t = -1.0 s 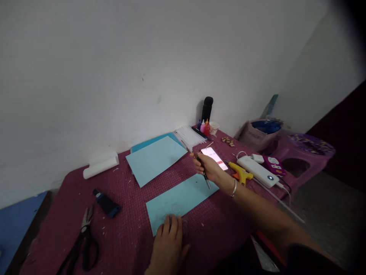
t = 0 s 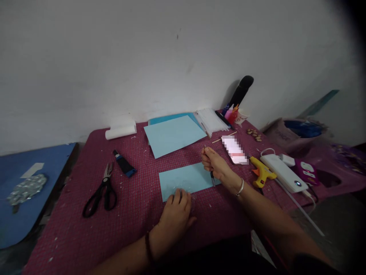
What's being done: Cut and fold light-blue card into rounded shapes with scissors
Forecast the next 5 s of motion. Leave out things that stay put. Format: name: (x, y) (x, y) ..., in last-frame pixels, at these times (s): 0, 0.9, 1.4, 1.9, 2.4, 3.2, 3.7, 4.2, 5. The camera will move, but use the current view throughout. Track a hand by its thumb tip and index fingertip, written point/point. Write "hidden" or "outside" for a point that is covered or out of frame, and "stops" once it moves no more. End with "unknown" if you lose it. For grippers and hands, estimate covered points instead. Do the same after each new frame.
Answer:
black pen with grey end: (210, 170) (197, 164) (198, 227) (174, 176) (173, 180) (174, 180) (173, 178) (174, 176) (177, 174)
left hand: (194, 217)/(191, 195) (195, 218)/(190, 194) (196, 217)/(191, 196) (198, 225)/(189, 197) (200, 223)/(190, 198) (199, 222)/(190, 198) stops
right hand: (204, 148)/(203, 154) (200, 159)/(195, 154) (200, 264)/(191, 274) (170, 177)/(172, 178) (170, 181)/(171, 181) (170, 182)/(171, 182) (170, 181)/(170, 181) (171, 178)/(172, 179) (173, 176)/(174, 176)

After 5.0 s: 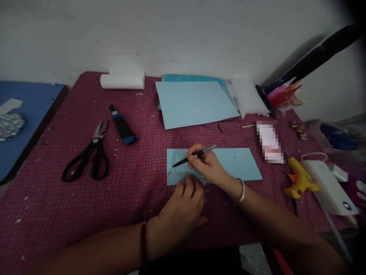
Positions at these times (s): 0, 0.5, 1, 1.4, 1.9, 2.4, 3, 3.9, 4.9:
black pen with grey end: (194, 157) (198, 155) (208, 158) (216, 159) (230, 169) (239, 187) (248, 204) (241, 202) (222, 163)
right hand: (188, 158)/(190, 158) (192, 155)/(193, 156) (203, 158)/(202, 159) (210, 159)/(209, 160) (223, 167)/(222, 168) (230, 184)/(231, 185) (237, 198)/(237, 199) (231, 198)/(230, 197) (219, 164)/(212, 163)

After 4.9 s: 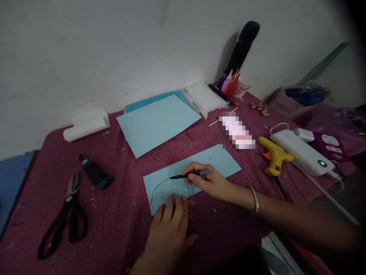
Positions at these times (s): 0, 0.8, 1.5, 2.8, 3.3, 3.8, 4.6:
black pen with grey end: (192, 174) (199, 186) (215, 202) (229, 194) (227, 194) (224, 170) (203, 102)
clear plastic template: (172, 197) (172, 197) (172, 197) (178, 250) (136, 191) (143, 145) hidden
left hand: (196, 231)/(187, 201) (196, 230)/(187, 201) (195, 229)/(186, 200) outside/(200, 264) (113, 230)/(119, 212) (130, 139)/(129, 143) (131, 180)/(130, 173)
right hand: (189, 176)/(184, 177) (195, 189)/(190, 188) (209, 205)/(202, 201) (230, 206)/(219, 189) (235, 205)/(225, 200) (233, 178)/(223, 176) (208, 114)/(202, 109)

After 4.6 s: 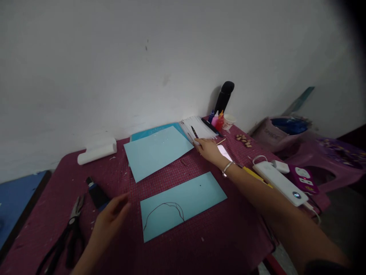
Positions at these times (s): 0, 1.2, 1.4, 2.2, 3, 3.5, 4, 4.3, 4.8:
black pen with grey end: (196, 135) (173, 141) stops
light-blue card strip: (183, 202) (183, 202) (184, 201) (181, 200) hidden hidden hidden (42, 184) outside
left hand: (130, 204)/(130, 197) (137, 251)/(140, 245) outside outside unknown
right hand: (199, 145)/(195, 140) (202, 216)/(195, 213) (199, 210)/(196, 209) (192, 206)/(190, 205) (233, 212)/(225, 203) (227, 193)/(221, 191) (202, 189)/(198, 189) (141, 218)/(134, 221) outside/(46, 269)

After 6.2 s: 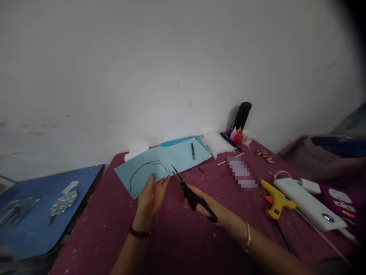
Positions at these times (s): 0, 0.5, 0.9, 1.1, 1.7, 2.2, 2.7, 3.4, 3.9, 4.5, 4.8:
light-blue card strip: (153, 167) (156, 175) (157, 176) (159, 176) (127, 162) (189, 223) (185, 217) (197, 233) (198, 240) (197, 233) (197, 234)
black-handled scissors: (192, 195) (187, 195) (187, 196) (186, 200) (184, 206) (187, 202) stops
left hand: (155, 173)/(156, 167) (161, 178)/(158, 170) (162, 179)/(158, 172) (162, 181)/(155, 175) (139, 171)/(132, 164) (177, 233)/(176, 227) (188, 258)/(182, 245) (185, 235)/(185, 238) (185, 243)/(192, 244) (191, 234)/(194, 230) (190, 235)/(194, 233)
right hand: (198, 211)/(182, 187) (190, 205)/(180, 189) (190, 205)/(181, 190) (188, 210)/(181, 192) (195, 206)/(187, 195) (204, 242)/(199, 230) (198, 229)/(196, 227) (205, 231)/(202, 226) (209, 235)/(208, 228) (209, 228)/(205, 221) (208, 231)/(204, 225)

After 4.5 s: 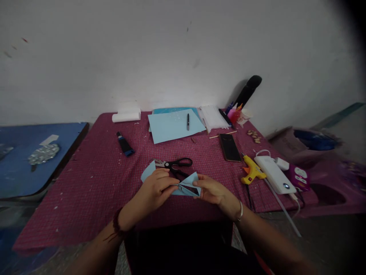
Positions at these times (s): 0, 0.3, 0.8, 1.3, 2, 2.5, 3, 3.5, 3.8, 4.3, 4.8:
light-blue card strip: (182, 186) (181, 187) (184, 192) (186, 190) (181, 177) (185, 174) (184, 175) (186, 178) (186, 180) (168, 174) (184, 159)
left hand: (177, 186)/(180, 184) (175, 187)/(180, 185) (173, 198)/(181, 199) (177, 193)/(185, 194) (178, 168)/(180, 172) (178, 171)/(184, 172) (178, 172)/(182, 173) (177, 172)/(181, 176) (179, 173)/(174, 178) (161, 152)/(151, 164) (170, 171)/(172, 175)
right hand: (192, 184)/(189, 179) (191, 186)/(188, 182) (196, 189)/(198, 186) (197, 187)/(198, 185) (190, 169)/(187, 167) (194, 171)/(190, 171) (196, 174)/(192, 174) (198, 172)/(194, 170) (194, 170)/(195, 174) (195, 172)/(196, 181) (207, 165)/(187, 178)

